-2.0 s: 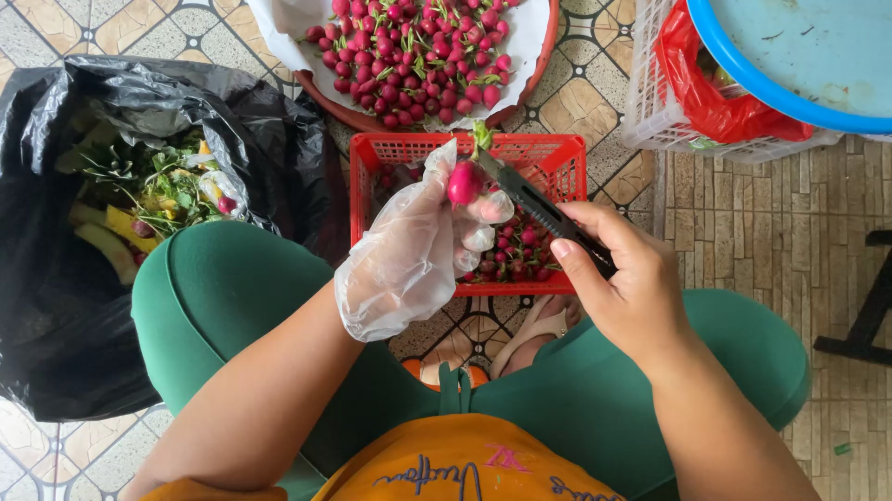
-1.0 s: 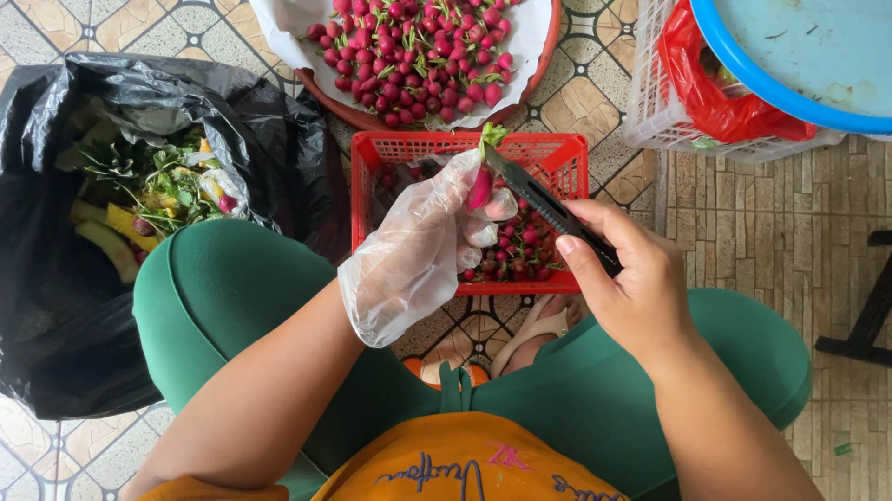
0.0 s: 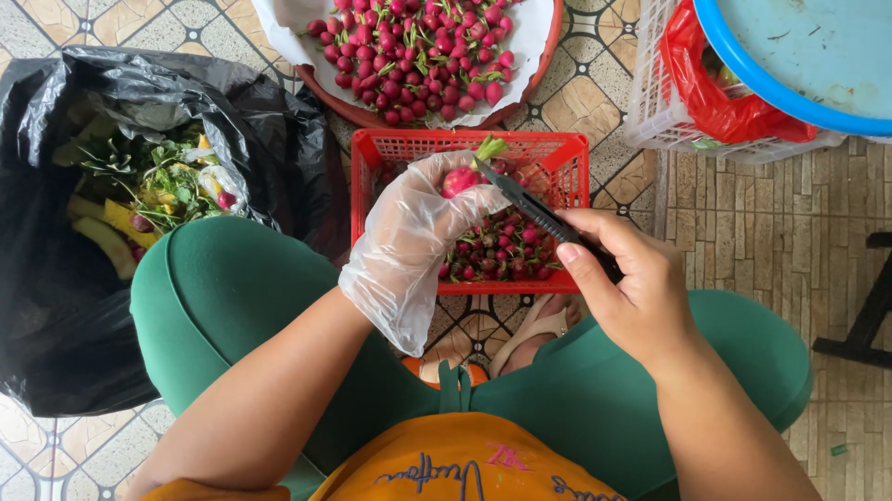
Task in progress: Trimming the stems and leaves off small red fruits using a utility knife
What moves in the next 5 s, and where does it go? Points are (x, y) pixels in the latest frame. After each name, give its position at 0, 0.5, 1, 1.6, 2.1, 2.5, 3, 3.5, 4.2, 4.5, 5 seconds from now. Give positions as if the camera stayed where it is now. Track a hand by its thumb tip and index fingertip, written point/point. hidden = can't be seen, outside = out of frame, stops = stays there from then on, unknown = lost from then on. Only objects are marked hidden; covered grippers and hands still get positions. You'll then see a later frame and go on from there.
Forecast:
black utility knife: (546, 218) (546, 217) (552, 215) (570, 203) (580, 205) (548, 214) (561, 201) (582, 196) (550, 220) (550, 220) (539, 215)
red radish with green stem: (461, 181) (461, 183) (458, 183) (470, 184) (458, 178) (455, 178) (449, 176) (444, 176) (439, 178) (445, 179) (448, 173)
left hand: (502, 190)/(502, 164) (498, 190)/(491, 174) (499, 188)/(494, 175) (498, 194)/(489, 173) (496, 189)/(478, 148) (485, 192)/(491, 174) (489, 187)/(481, 162) (491, 187)/(475, 157) (472, 174)/(461, 177) (471, 176)/(458, 174) (459, 156)/(443, 160)
right hand: (568, 249)/(562, 219) (567, 245)/(563, 218) (570, 246)/(568, 214) (584, 232)/(581, 204) (594, 239)/(588, 205) (565, 245)/(563, 208) (571, 232)/(579, 197) (599, 216)/(582, 200) (571, 244)/(560, 215) (569, 244)/(557, 215) (556, 244)/(553, 217)

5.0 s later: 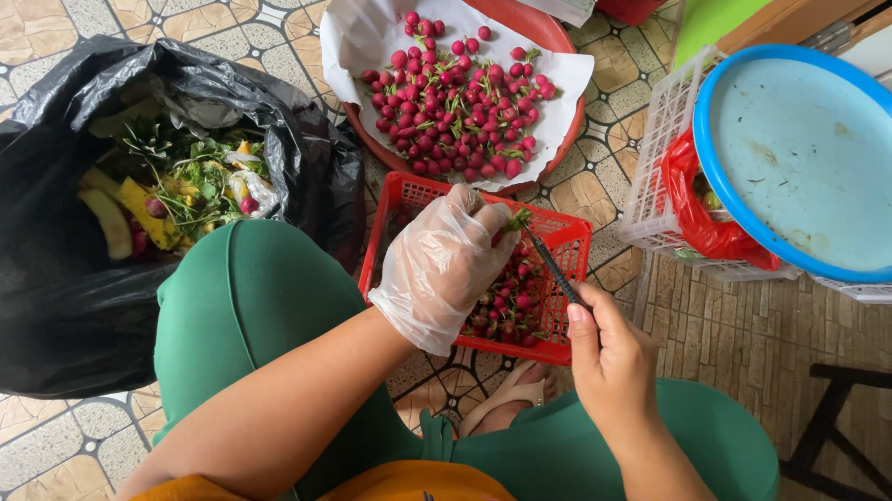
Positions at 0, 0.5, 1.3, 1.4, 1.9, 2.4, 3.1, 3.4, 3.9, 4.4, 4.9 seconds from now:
black utility knife: (564, 285) (568, 276) (575, 290) (572, 288) (570, 284) (569, 277) (683, 258) (718, 289) (690, 271) (694, 278) (673, 275)
red radish with green stem: hidden hidden hidden hidden hidden hidden hidden hidden hidden (444, 276) (502, 251)
left hand: (511, 220)/(498, 221) (524, 239)/(516, 220) (541, 237)/(535, 227) (546, 240)/(544, 236) (526, 243)/(528, 239) (526, 245)/(534, 232) (454, 117)/(439, 131) (439, 213)/(441, 214) (415, 323)/(387, 303) (444, 275)/(447, 272) (495, 254)/(509, 228)
right hand: (577, 314)/(575, 290) (580, 299)/(569, 284) (593, 311)/(581, 282) (587, 309)/(581, 279) (581, 309)/(580, 283) (577, 301)/(582, 280) (684, 284)/(673, 272) (729, 298)/(710, 283) (695, 291)/(685, 283) (700, 294)/(691, 283) (680, 295)/(666, 285)

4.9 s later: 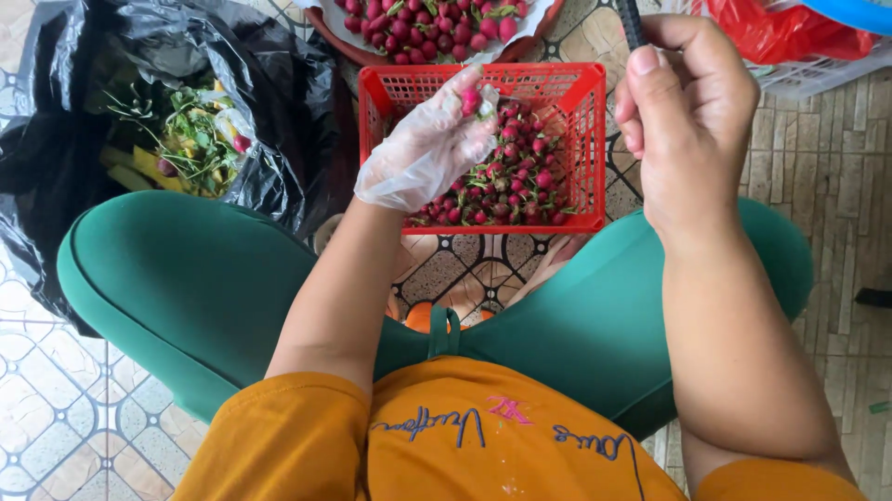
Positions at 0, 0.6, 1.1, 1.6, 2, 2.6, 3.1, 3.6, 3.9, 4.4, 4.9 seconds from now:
black utility knife: (633, 28) (566, 89) (571, 98) (543, 25) (541, 66) (515, 87) (538, 83) (514, 85) (522, 85) (522, 87) (522, 77)
red radish with green stem: (471, 100) (482, 67) (509, 53) (437, 70) (456, 53) (432, 17) (441, 26) (445, 45) (445, 50) (430, 30) (430, 25)
left hand: (460, 103)/(477, 72) (460, 66)/(482, 57) (515, 62)/(521, 19) (429, 58)/(448, 57) (444, 39)/(456, 46) (441, 23)/(440, 1) (446, 16)/(454, 11) (426, 27)/(443, 23) (424, 34)/(450, 35) (436, 33)/(439, 16) (437, 28)/(448, 4)
right hand: (641, 50)/(630, 50) (582, 119)/(575, 102) (589, 115)/(577, 104) (573, 83)/(541, 79) (561, 102)/(544, 93) (534, 101)/(528, 79) (552, 97)/(544, 82) (534, 109)/(530, 81) (541, 107)/(539, 80) (544, 108)/(542, 81) (541, 101)/(541, 72)

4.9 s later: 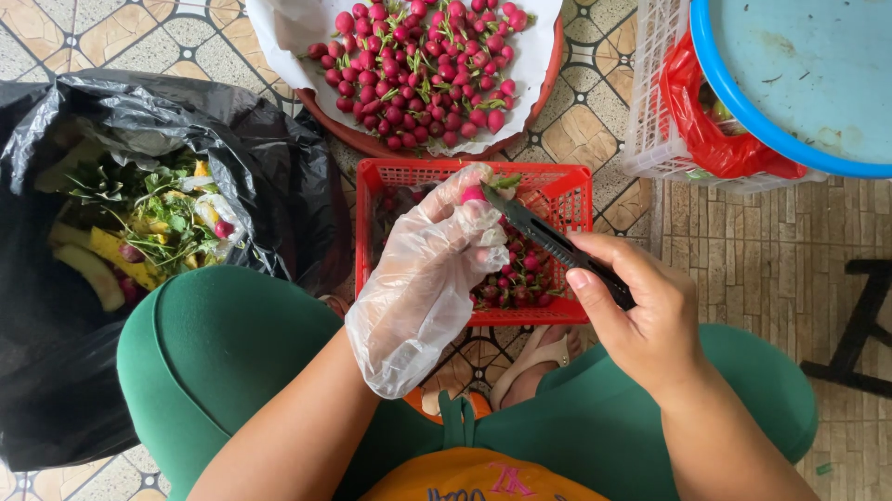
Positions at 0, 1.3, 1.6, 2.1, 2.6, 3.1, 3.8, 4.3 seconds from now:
black utility knife: (557, 245) (545, 245) (581, 231) (720, 180) (765, 252) (746, 264) (716, 231) (687, 243)
red radish with green stem: (472, 196) (479, 206) (479, 199) (437, 218) hidden hidden hidden hidden
left hand: (483, 207)/(488, 173) (499, 220)/(477, 191) (491, 207)/(487, 177) (429, 202)/(433, 209) (429, 158)/(435, 163) (422, 277)/(424, 258) (416, 298)/(401, 289) (426, 306)/(375, 260)
right hand: (579, 273)/(575, 241) (567, 273)/(568, 243) (597, 265)/(598, 232) (728, 218)/(727, 198) (780, 229)/(732, 249) (758, 242)/(715, 253) (738, 219)/(725, 232) (737, 213)/(728, 232)

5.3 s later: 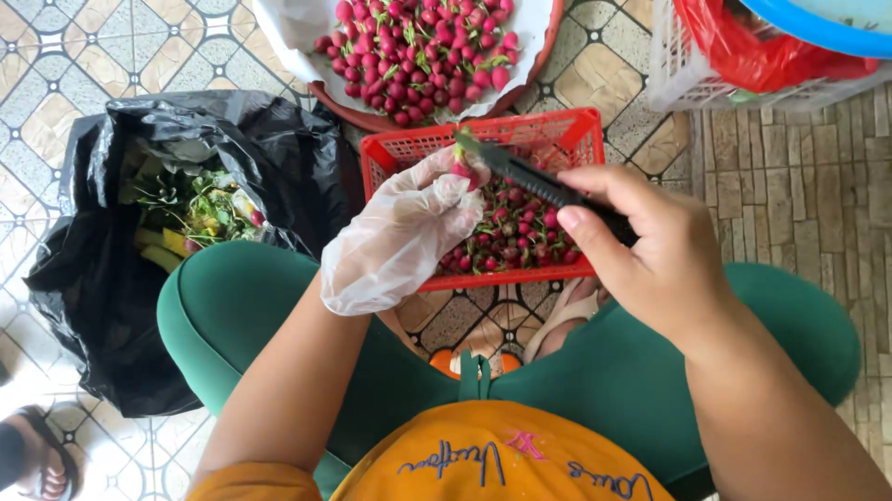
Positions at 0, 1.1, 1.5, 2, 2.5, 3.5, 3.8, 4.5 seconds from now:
black utility knife: (551, 189) (541, 182) (535, 185) (537, 183) (533, 181) (539, 196) (552, 179) (539, 194)
left hand: (458, 183)/(464, 157) (456, 201)/(463, 174) (483, 197)/(479, 166) (468, 191)/(460, 162) (464, 186)/(471, 165) (458, 182)/(465, 162) (455, 183)/(465, 152) (447, 177)/(470, 155)
right hand: (569, 214)/(563, 184) (561, 200)/(569, 173) (559, 204)/(565, 175) (564, 200)/(566, 174) (560, 195)/(564, 173) (559, 219)/(549, 187) (576, 210)/(572, 176) (559, 216)/(550, 183)

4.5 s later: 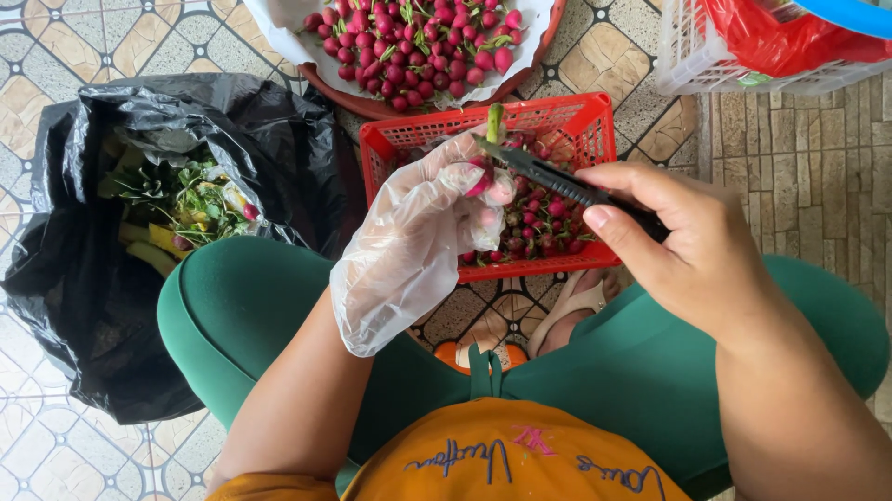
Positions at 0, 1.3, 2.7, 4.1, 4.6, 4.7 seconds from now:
black utility knife: (571, 188) (565, 184) (583, 169) (566, 182) stops
left hand: (477, 171)/(500, 145) (469, 161)/(500, 159) (504, 189)/(498, 160) (486, 173)/(487, 160) stops
right hand: (594, 212)/(584, 175) (588, 204)/(588, 170) (607, 192)/(607, 163) (592, 204)/(589, 174) stops

